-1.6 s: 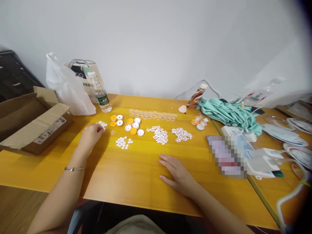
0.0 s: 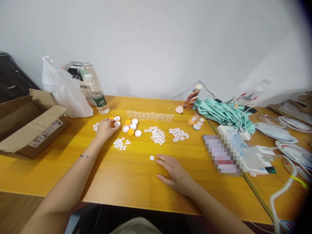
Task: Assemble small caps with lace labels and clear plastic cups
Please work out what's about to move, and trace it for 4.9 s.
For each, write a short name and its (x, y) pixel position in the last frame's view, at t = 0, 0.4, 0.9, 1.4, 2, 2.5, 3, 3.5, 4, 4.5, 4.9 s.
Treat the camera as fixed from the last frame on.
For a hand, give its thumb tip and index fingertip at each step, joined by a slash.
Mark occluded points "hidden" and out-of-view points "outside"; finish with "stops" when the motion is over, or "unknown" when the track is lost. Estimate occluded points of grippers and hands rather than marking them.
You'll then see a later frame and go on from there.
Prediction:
white plastic cap: (117, 124) (125, 122) (152, 157) (151, 151) (153, 151) stops
tiny clear plastic piece: hidden hidden hidden hidden hidden hidden hidden hidden (109, 123) (109, 123) (149, 149)
left hand: (119, 125)/(115, 123) (126, 126)/(125, 120) (152, 161)/(154, 155) (151, 154)/(154, 147) (148, 152)/(152, 144) (109, 131)/(110, 132) (112, 133)/(112, 134) (111, 133)/(110, 134) (108, 124)/(107, 123) (108, 122)/(107, 121) (147, 148)/(149, 150)
right hand: (160, 175)/(156, 161) (160, 175)/(156, 161) (160, 175)/(155, 161) (159, 161)/(156, 152) (153, 155)/(151, 150) stops

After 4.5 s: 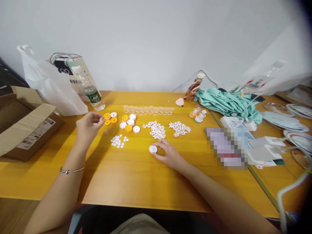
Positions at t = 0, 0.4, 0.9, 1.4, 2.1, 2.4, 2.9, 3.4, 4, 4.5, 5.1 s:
tiny clear plastic piece: (104, 120) (148, 145) hidden hidden hidden hidden hidden hidden hidden hidden hidden
left hand: (103, 119)/(101, 118) (146, 145)/(148, 146) (150, 148)/(152, 149) (150, 149)/(152, 150) (148, 150)/(153, 149) (146, 149)/(153, 146) (146, 151)/(150, 149) (145, 150)/(151, 146) stops

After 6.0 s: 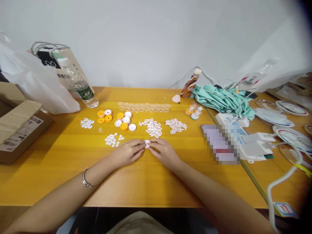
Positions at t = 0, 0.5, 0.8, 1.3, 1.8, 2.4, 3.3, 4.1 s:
left hand: (142, 150)/(148, 146) (127, 136)/(132, 134) (123, 137)/(124, 137) (124, 136)/(123, 138) (126, 136)/(124, 139) (140, 146)/(143, 146) (131, 139)/(135, 137) (122, 139)/(120, 139)
right hand: (150, 148)/(146, 146) (148, 148)/(147, 143) (148, 148)/(145, 144) (147, 149)/(144, 144) (147, 149)/(143, 145) (146, 150)/(142, 145) (147, 150)/(143, 145) (145, 152)/(145, 142)

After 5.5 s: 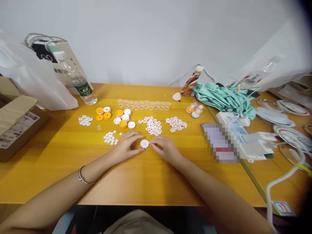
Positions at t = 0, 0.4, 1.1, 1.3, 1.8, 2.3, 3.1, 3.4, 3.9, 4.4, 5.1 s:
orange plastic cap: (123, 124) (123, 124) (123, 124) (123, 124) (123, 124) (123, 124) (123, 124) (123, 124) (123, 124) (137, 135) (143, 142)
left hand: (144, 149)/(146, 137) (145, 148)/(148, 140) (145, 149)/(147, 140) (145, 148)/(147, 140) (145, 148)/(147, 140) (145, 149)/(146, 140) (145, 150)/(145, 140) (134, 135)/(134, 125) (125, 127)/(124, 124) (134, 139)/(139, 128) (140, 146)/(145, 134)
right hand: (152, 144)/(148, 144) (150, 145)/(147, 146) (150, 146)/(146, 147) (150, 146)/(147, 147) (151, 147)/(146, 146) (150, 147)/(146, 144) (146, 151)/(147, 140) stops

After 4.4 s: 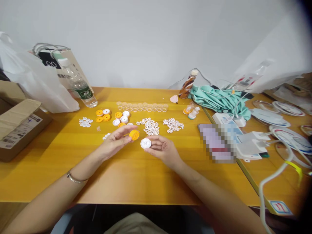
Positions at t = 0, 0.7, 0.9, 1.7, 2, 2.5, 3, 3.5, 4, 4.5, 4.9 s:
white plastic cap: (146, 144) (146, 144) (146, 145) (146, 147) (146, 148) (146, 149) (146, 151) (146, 143) (145, 144) (144, 147) (145, 147)
orange plastic cap: (134, 135) (140, 141) (140, 141) (142, 146) (143, 148) (143, 149) (143, 151) (131, 141) (130, 144) hidden hidden
left hand: (132, 138)/(136, 128) (137, 145)/(142, 134) (137, 146)/(143, 136) (138, 150)/(145, 141) (138, 151)/(147, 143) (138, 152)/(146, 145) (138, 154)/(147, 147) (131, 146)/(135, 139) (135, 147)/(140, 140) (141, 148)/(143, 147) (140, 150)/(143, 148)

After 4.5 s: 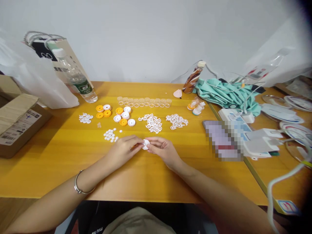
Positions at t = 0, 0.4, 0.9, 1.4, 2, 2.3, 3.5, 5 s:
orange plastic cap: hidden hidden hidden hidden (132, 144) (132, 144) hidden (143, 142)
left hand: (143, 146)/(145, 144) (142, 148)/(145, 145) (143, 149)/(145, 147) (143, 150)/(146, 148) (145, 145)/(140, 138) (146, 147)/(139, 140) (140, 142)/(138, 134) (141, 146)/(146, 137)

